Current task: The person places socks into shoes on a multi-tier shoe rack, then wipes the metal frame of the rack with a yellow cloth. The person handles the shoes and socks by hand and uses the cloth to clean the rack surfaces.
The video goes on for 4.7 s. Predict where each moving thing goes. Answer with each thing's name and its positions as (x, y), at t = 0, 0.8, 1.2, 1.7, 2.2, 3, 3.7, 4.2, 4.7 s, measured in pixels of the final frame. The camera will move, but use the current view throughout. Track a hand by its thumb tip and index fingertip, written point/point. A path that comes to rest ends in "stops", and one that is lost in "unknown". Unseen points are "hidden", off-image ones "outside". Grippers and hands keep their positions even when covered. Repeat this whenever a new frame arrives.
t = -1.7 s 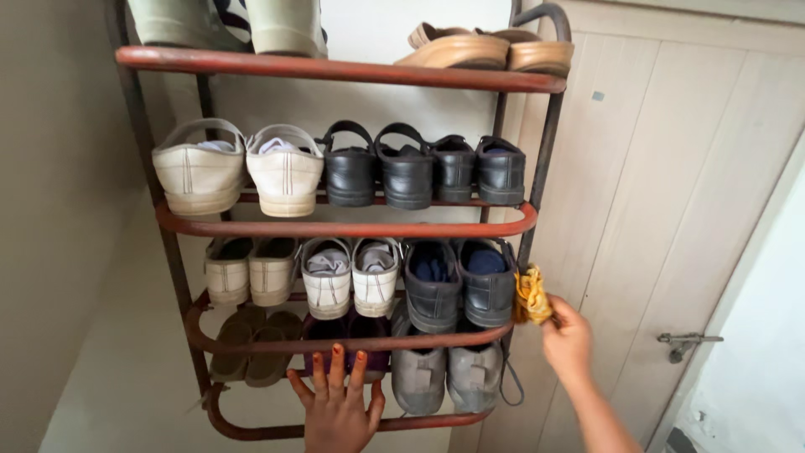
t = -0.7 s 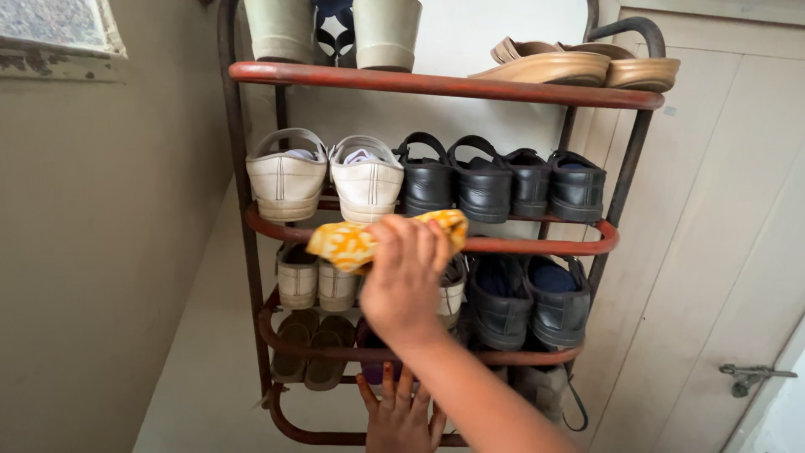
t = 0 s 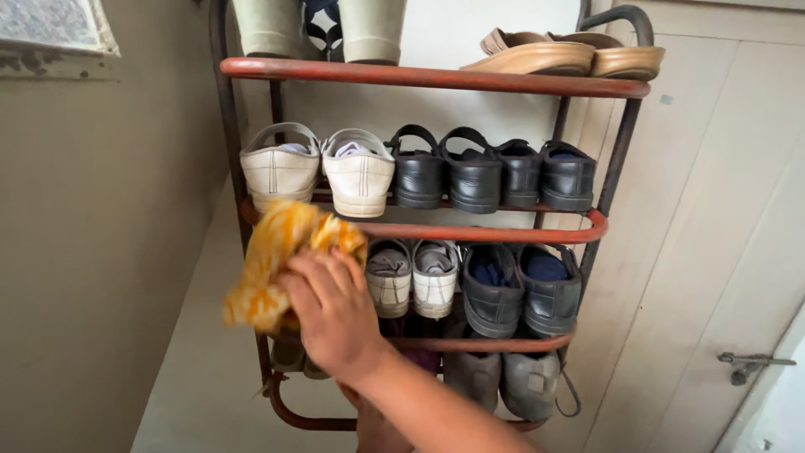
yellow patterned cloth: (284, 258) (372, 341) (435, 340) (590, 344) (508, 323) (588, 241) (575, 290) (574, 309) (642, 190)
left hand: (433, 398)/(417, 369) (412, 403)/(383, 389) (405, 380)/(363, 353) (357, 356)/(331, 324) (358, 349)/(328, 324) (355, 350)/(334, 325) (355, 350)/(329, 328) (352, 354)/(331, 326) (351, 356)/(330, 330)
right hand: (297, 293)/(281, 276) (407, 367)/(388, 363) (472, 376)/(449, 362) (627, 344)/(638, 325) (508, 351)/(509, 328) (610, 236)/(625, 224) (577, 298)/(571, 292) (577, 321)/(571, 319) (661, 187)/(666, 190)

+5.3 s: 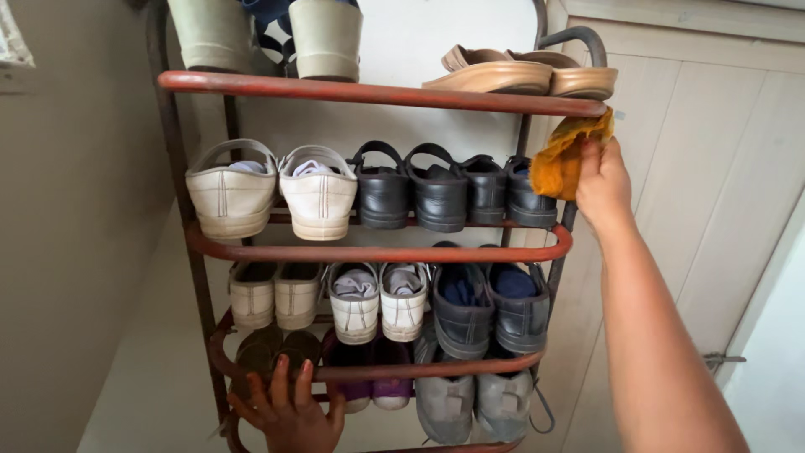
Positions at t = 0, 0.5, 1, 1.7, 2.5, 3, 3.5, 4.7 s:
yellow patterned cloth: (566, 156) (565, 196) (640, 189) (415, 245) (207, 286) (322, 376) (431, 409) (318, 445)
left hand: (329, 388)/(304, 365) (325, 386)/(303, 364) (328, 394)/(303, 363) (324, 390)/(300, 365) (310, 380)/(256, 356) (279, 385)/(200, 370) (263, 392)/(198, 369) (291, 373)/(213, 359)
right hand: (591, 141)/(588, 139) (573, 202)/(587, 191) (649, 202)/(660, 196) (413, 263)/(425, 240) (196, 327)/(174, 300) (332, 430)/(308, 398) (443, 438)/(428, 410) outside/(295, 444)

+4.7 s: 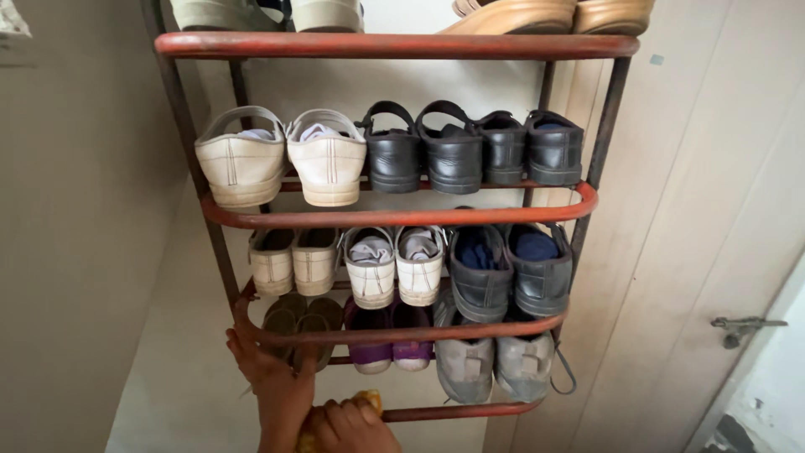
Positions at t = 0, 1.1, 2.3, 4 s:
yellow patterned cloth: (342, 413) (455, 433) (547, 232) hidden
left hand: (313, 344)/(237, 331) (335, 346)/(245, 325) (332, 355)/(240, 339) (315, 359)/(224, 344)
right hand: (325, 428)/(320, 411) (463, 440)/(458, 422) (590, 291)/(577, 251) unknown

